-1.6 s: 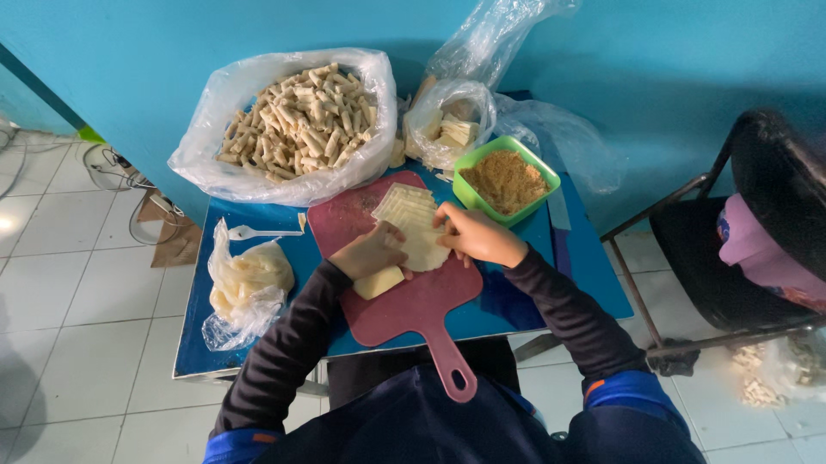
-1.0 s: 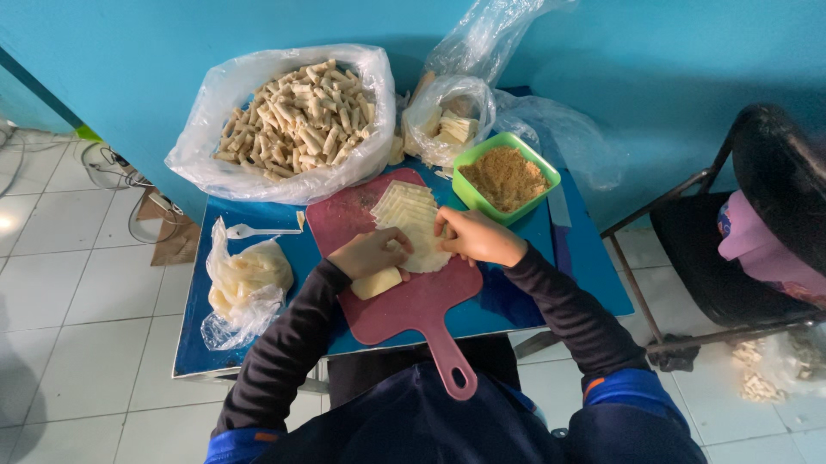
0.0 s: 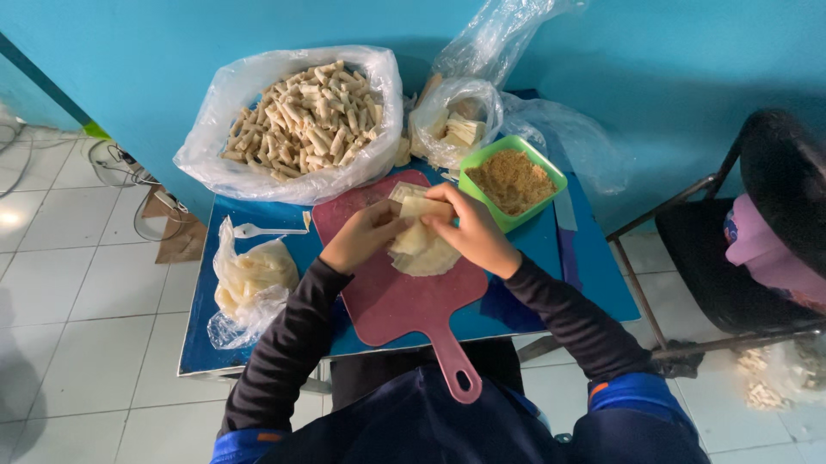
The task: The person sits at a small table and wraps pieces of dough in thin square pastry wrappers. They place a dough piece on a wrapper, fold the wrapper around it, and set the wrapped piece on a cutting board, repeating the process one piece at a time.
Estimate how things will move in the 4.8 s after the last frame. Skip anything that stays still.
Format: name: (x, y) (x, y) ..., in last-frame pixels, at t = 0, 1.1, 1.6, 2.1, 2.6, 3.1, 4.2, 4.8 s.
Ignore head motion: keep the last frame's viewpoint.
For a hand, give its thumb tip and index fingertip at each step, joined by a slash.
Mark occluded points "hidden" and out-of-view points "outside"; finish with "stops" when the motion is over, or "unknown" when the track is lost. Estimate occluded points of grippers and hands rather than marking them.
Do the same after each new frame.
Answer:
stack of square pastry wrappers: (413, 227) (417, 217) (399, 254) (393, 262) (389, 290) (386, 294) (414, 232) (410, 205)
thin square pastry wrapper: hidden (426, 204) (451, 194) (427, 227) (430, 255) (432, 259) stops
left hand: (410, 221)/(411, 219) (408, 221)/(413, 194) (407, 204)/(426, 214) (420, 235)/(427, 217) (414, 269)/(412, 248) (415, 271)/(412, 271) (423, 223)/(419, 198) (396, 202)/(392, 200)
right hand: (426, 220)/(429, 198) (442, 199)/(441, 196) (465, 179)/(459, 176) (448, 204)/(429, 200) (440, 258)/(445, 239) (442, 256)/(445, 241) (431, 241)/(425, 225) (444, 222)/(438, 197)

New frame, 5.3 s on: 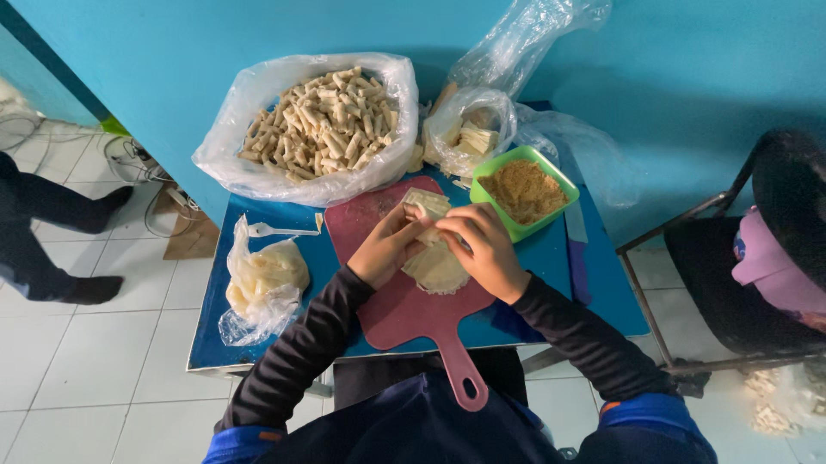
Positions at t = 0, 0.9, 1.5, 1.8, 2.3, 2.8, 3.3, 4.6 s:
stack of square pastry wrappers: (423, 229) (430, 226) (418, 228) (402, 220) (398, 274) (389, 283) (377, 308) (418, 254)
thin square pastry wrapper: hidden (437, 219) (448, 215) (458, 208) (451, 217) (441, 238) (441, 276) (444, 283)
left hand: (421, 219)/(425, 217) (423, 232)/(430, 215) (404, 218)/(411, 214) (379, 202)/(383, 201) (416, 219)/(445, 232) (427, 247)/(432, 221) (418, 285)/(422, 266) (420, 234)/(424, 212)
right hand: (443, 234)/(441, 221) (448, 229)/(448, 221) (485, 199)/(472, 200) (496, 190)/(478, 184) (470, 213)/(462, 204) (461, 228)/(451, 232) (457, 279)/(460, 260) (445, 265)/(429, 242)

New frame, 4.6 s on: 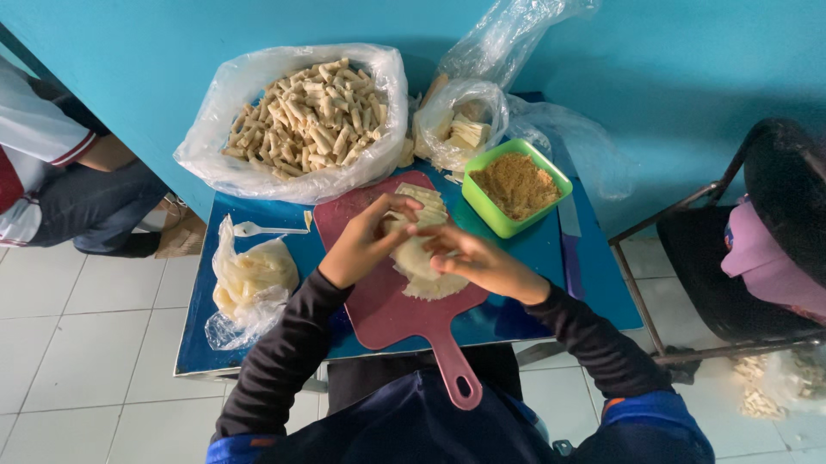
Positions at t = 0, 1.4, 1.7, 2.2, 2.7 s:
stack of square pastry wrappers: (410, 250) (427, 241) stops
left hand: (413, 229)/(417, 207) (415, 234)/(423, 232) (410, 227)/(421, 233) (420, 236)/(422, 226) (414, 230)/(426, 225)
right hand: (438, 261)/(422, 237) (437, 227)/(442, 219) stops

